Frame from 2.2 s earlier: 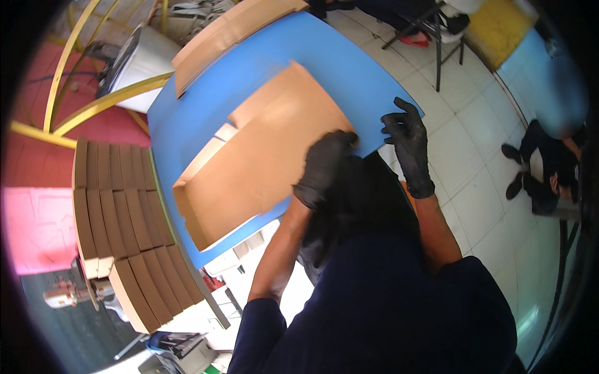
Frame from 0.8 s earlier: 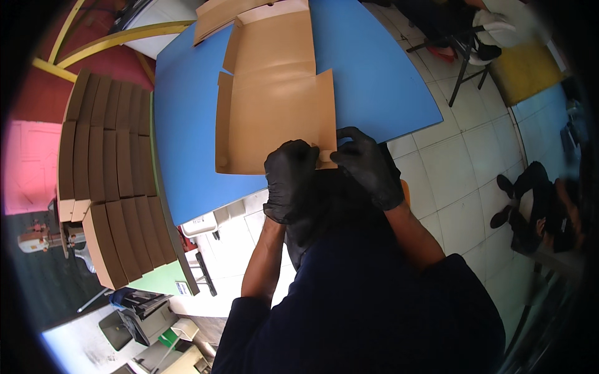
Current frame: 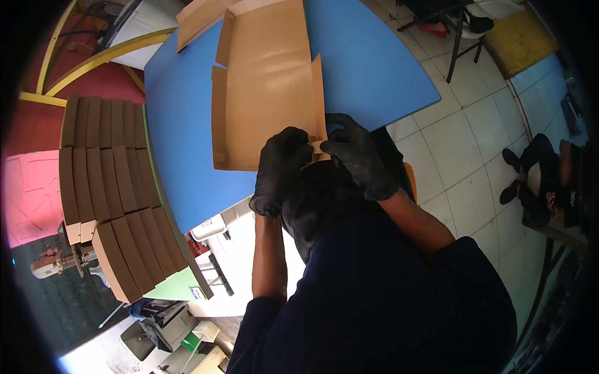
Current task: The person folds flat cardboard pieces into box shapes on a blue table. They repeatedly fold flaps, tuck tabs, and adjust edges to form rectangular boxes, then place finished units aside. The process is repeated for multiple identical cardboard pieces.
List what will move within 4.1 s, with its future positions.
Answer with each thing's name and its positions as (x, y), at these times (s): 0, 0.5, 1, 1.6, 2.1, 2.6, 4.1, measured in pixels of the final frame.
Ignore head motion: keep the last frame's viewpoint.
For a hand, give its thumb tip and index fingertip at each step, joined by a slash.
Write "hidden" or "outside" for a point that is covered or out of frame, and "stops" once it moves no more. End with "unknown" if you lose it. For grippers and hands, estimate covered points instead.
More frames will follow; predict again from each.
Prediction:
brown cardboard box: (269, 71) (266, 71) (285, 91) (293, 81) (297, 105) (293, 124) (293, 133)
left hand: (309, 146)/(309, 143) (311, 148)/(310, 140) (264, 135)/(248, 131) (263, 122)/(250, 107) (259, 127)/(252, 133) (251, 132)/(251, 141) (251, 160)/(249, 152)
right hand: (323, 146)/(322, 123) (321, 143)/(322, 116) (360, 153)/(358, 111) (334, 73)/(340, 39) (336, 85)/(343, 59) (320, 86)/(328, 72) (339, 94)/(340, 87)

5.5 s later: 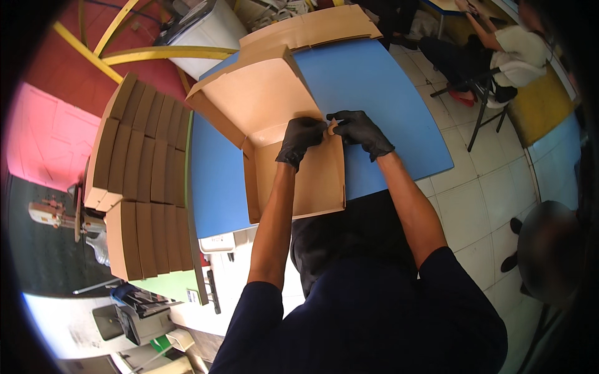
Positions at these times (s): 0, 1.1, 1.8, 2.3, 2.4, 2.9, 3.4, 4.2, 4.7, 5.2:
brown cardboard box: (276, 136) (278, 138) (280, 139) (316, 124) (317, 122) (323, 108) (328, 105) (331, 111) (325, 113) (325, 114)
left hand: (322, 128)/(323, 129) (321, 131)/(324, 128) (328, 134)/(327, 133) (277, 149)/(272, 150) (284, 145)/(280, 144) (304, 148)/(287, 142) (292, 150)/(282, 146) (299, 151)/(293, 148) (295, 152)/(294, 150) (292, 155)/(285, 145)
right hand: (334, 128)/(329, 122) (325, 127)/(325, 122) (334, 150)/(336, 139) (368, 114)/(365, 103) (366, 113)/(364, 102) (291, 142)/(297, 143) (299, 148)/(300, 145) (299, 151)/(294, 151) (291, 154)/(291, 150) (299, 153)/(294, 150)

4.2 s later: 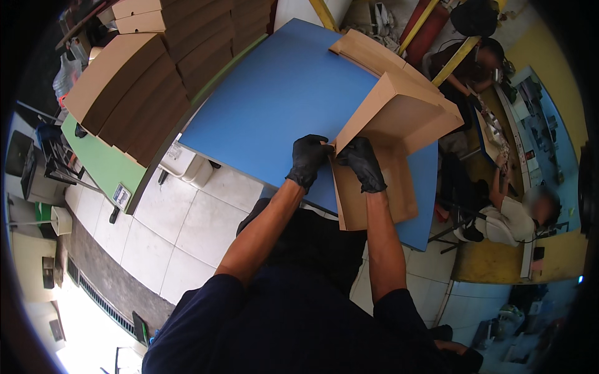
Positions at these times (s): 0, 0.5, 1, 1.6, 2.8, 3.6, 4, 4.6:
brown cardboard box: (386, 148) (384, 146) (382, 145) (378, 152) (349, 156) (343, 157) (277, 172) (88, 75)
left hand: (332, 149)/(326, 142) (332, 148)/(328, 145) (326, 147)/(324, 134) (332, 156)/(325, 117) (299, 182)/(293, 158) (301, 179)/(298, 161) (251, 195)/(211, 177) (43, 105)/(48, 103)
right hand: (340, 152)/(335, 147) (335, 148)/(336, 145) (336, 152)/(333, 146) (379, 162)/(378, 168) (367, 212)/(388, 181) (352, 215)/(364, 186) (298, 242)/(302, 211) (349, 195)/(353, 178)

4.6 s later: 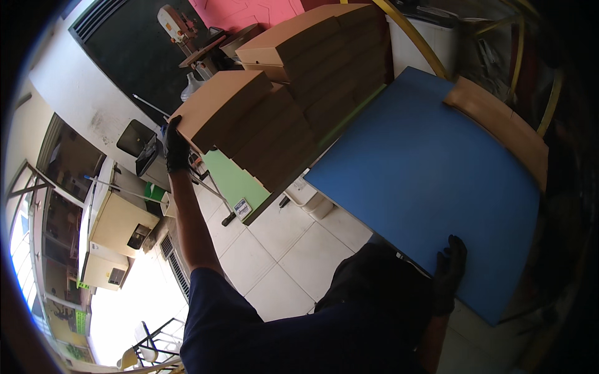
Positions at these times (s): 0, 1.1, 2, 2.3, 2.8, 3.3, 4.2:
brown cardboard box: (221, 103) (257, 82) stops
left hand: (176, 117)/(182, 117) (368, 199)/(366, 200) (357, 206)/(357, 208) (357, 207)/(357, 209) (359, 204)/(360, 207) (360, 205)/(360, 207) (370, 203)/(366, 207)
right hand: (444, 255)/(451, 238) (504, 192)/(510, 184) (515, 154)/(515, 153) (520, 147)/(519, 145) (522, 140)/(521, 138) (521, 139)/(521, 132) (535, 161)/(541, 158)

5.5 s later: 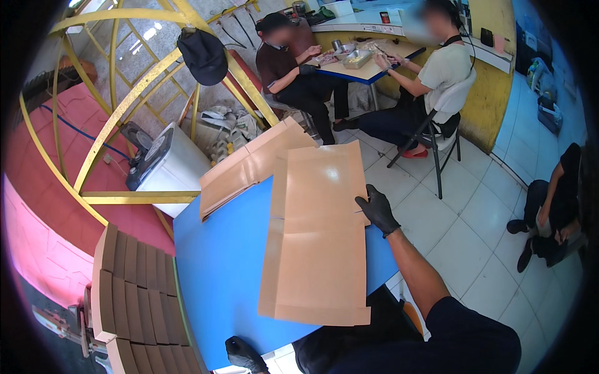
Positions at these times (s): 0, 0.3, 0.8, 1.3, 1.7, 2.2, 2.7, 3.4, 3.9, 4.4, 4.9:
brown cardboard box blank: (318, 229) (319, 232) (319, 231) (319, 232) (318, 232) (318, 232) (318, 232) (318, 232) (318, 232) (316, 231) (279, 290)
left hand: (233, 338)/(236, 339) (233, 338)/(236, 340) (233, 339)/(235, 339) (234, 339)/(237, 340) (234, 339)/(241, 344) (233, 339)/(241, 345) (234, 339)/(235, 339) (234, 339)/(236, 339) (233, 338)/(236, 339) (228, 327)/(228, 326) (180, 331)/(173, 310)
right hand: (357, 198)/(363, 191) (359, 199)/(364, 191) (359, 198)/(365, 192) (358, 199)/(364, 192) (358, 199)/(365, 192) (358, 199)/(365, 192) (358, 199)/(365, 192) (358, 199)/(365, 192) (358, 199)/(365, 192) (353, 196)/(349, 182) (314, 243)/(304, 229)

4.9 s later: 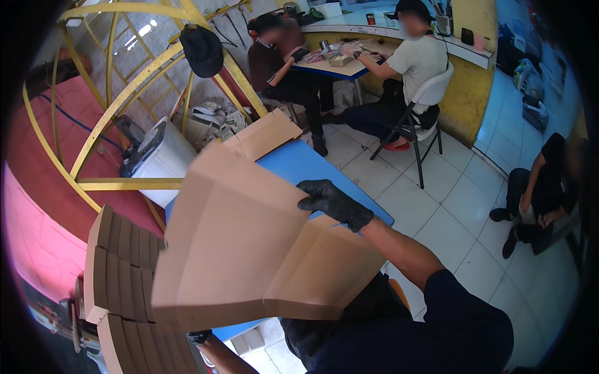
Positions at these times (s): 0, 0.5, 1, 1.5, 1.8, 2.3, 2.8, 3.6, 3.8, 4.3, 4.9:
brown cardboard box blank: (267, 252) (267, 250) (263, 275) (267, 291) (260, 285) (271, 315) (263, 318) (251, 293) (246, 294) (239, 289) (241, 276)
left hand: (172, 299)/(166, 281) (174, 294)/(162, 285) (161, 277)/(156, 267) (167, 289)/(169, 280) (161, 285)/(164, 273) (172, 305)/(174, 293) (173, 299)/(164, 312) (158, 309)/(148, 317) (155, 308)/(147, 314) (131, 296)/(127, 293) (171, 331)/(153, 297)
right hand: (299, 207)/(289, 196) (290, 199)/(284, 174) (198, 237)/(181, 217) (200, 265)/(210, 248) (189, 260)/(203, 242) (188, 286)/(197, 278) (202, 279)/(204, 270) (254, 255)/(247, 239) (273, 248)/(254, 230) (259, 230)/(227, 212) (240, 183)/(251, 178)

